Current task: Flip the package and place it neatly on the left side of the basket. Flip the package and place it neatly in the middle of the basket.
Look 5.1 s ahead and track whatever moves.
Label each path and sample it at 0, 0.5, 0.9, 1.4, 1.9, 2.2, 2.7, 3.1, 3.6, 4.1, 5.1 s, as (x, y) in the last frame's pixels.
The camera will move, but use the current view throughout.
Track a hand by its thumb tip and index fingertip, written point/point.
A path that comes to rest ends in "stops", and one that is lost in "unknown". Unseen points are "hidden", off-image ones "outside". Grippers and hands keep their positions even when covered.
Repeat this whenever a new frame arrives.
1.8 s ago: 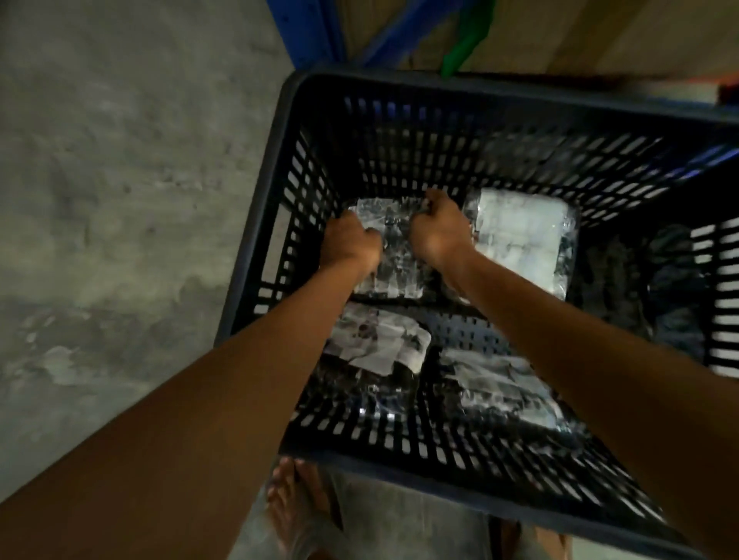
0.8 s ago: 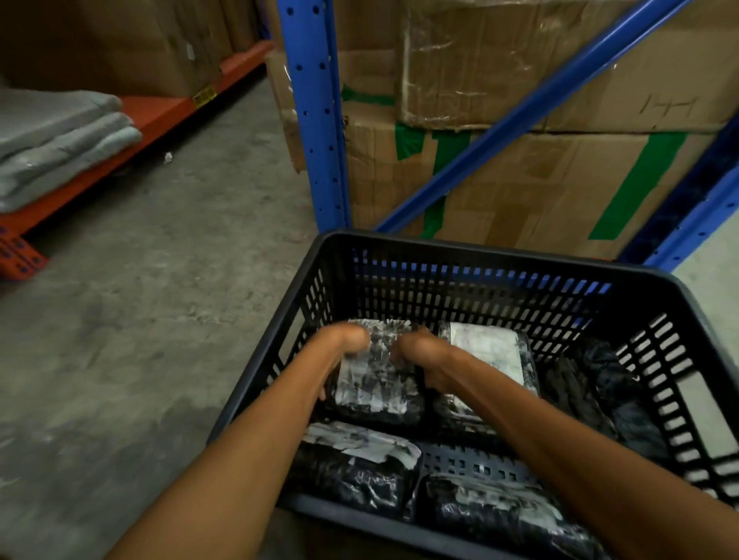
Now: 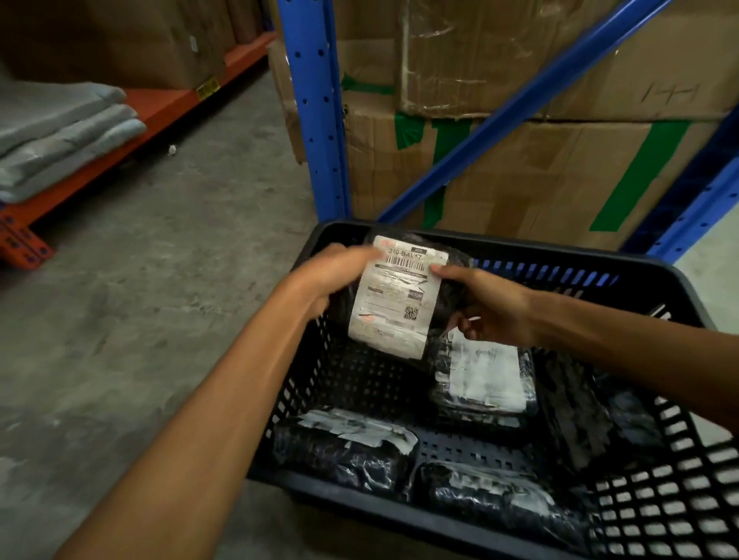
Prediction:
black plastic-wrapped package with white label: (398, 297) (374, 335) (375, 343) (380, 360) (390, 398) (390, 398) (390, 398) hidden hidden hidden hidden
black plastic-wrapped package with white label: (346, 450) (346, 450) (346, 450) (346, 450) (347, 448) (373, 421) (424, 336) (378, 332) (378, 341) (390, 392) (390, 392)
black plastic-wrapped package with white label: (485, 372) (485, 372) (485, 372) (485, 372) (485, 372) (485, 372) (485, 372) (485, 372) (485, 372) (479, 364) (448, 337)
left hand: (386, 255)/(379, 265) (352, 322)/(351, 315) (360, 356)/(354, 333) (359, 361)/(370, 331) (280, 448)/(315, 431) (292, 427)/(329, 412) (406, 320)/(393, 320) (358, 318)/(349, 315) (358, 331)/(344, 325) (445, 416)/(437, 333) (418, 299)/(409, 307)
right hand: (431, 275)/(427, 299) (400, 353)/(395, 344) (380, 372)/(389, 362) (432, 385)/(418, 368) (392, 486)/(349, 437) (413, 417)/(385, 395) (474, 286)/(448, 307) (387, 333)/(399, 314) (390, 343)/(420, 307) (518, 416)/(505, 334) (500, 271)/(494, 310)

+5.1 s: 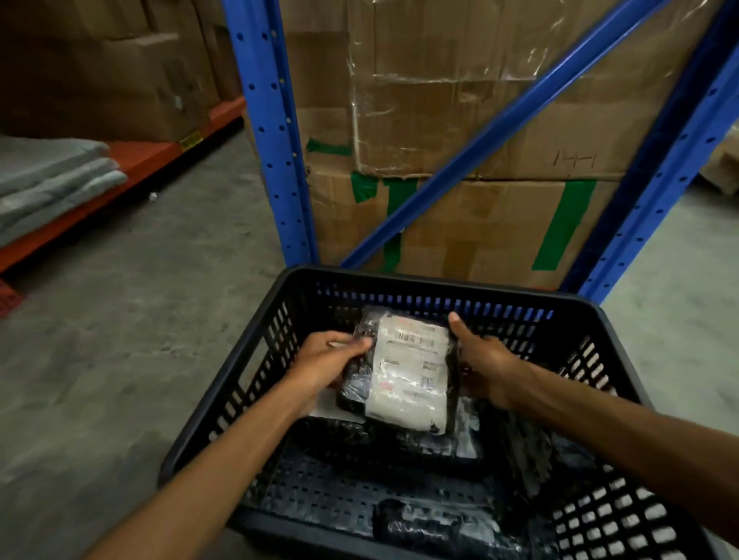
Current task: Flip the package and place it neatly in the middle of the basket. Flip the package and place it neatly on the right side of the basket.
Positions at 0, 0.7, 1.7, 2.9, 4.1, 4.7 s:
black plastic-wrapped package with white label: (404, 372) (351, 371) (335, 362) stops
black plastic-wrapped package with white label: (460, 436) (460, 436) (474, 404) (444, 406) hidden (441, 451)
black plastic-wrapped package with white label: (445, 529) (445, 529) (445, 529) (445, 529) (472, 394) (448, 397)
left hand: (371, 337)/(366, 344) (343, 342)/(347, 336) (420, 407)/(414, 396) (415, 401)/(402, 385) (427, 322)/(441, 345) (428, 398)/(407, 368)
right hand: (444, 310)/(445, 345) (408, 358)/(420, 370) (473, 414)/(473, 387) (440, 395)/(483, 369) (503, 321)/(481, 345) (458, 382)/(497, 341)

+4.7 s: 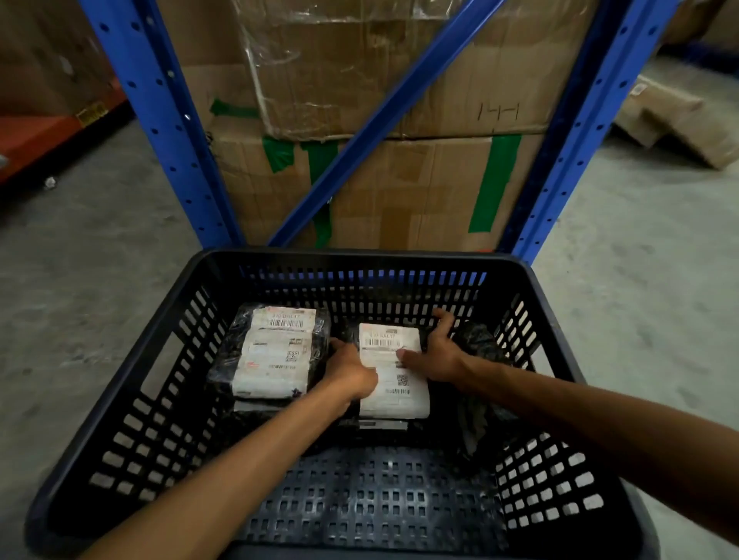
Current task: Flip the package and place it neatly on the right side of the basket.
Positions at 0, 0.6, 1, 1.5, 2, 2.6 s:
black plastic-wrapped package with white label: (485, 398) (493, 399) (486, 386) (492, 390) (398, 342) (387, 357)
left hand: (370, 376)/(350, 346) (456, 411)/(445, 400) (514, 461)/(473, 446) (461, 379)/(432, 424) (363, 335)/(341, 314) (344, 327)/(333, 317)
right hand: (399, 355)/(437, 309) (500, 398)/(470, 367) (487, 399)/(479, 387) (498, 337)/(455, 329) (426, 289)/(425, 308) (408, 326)/(414, 328)

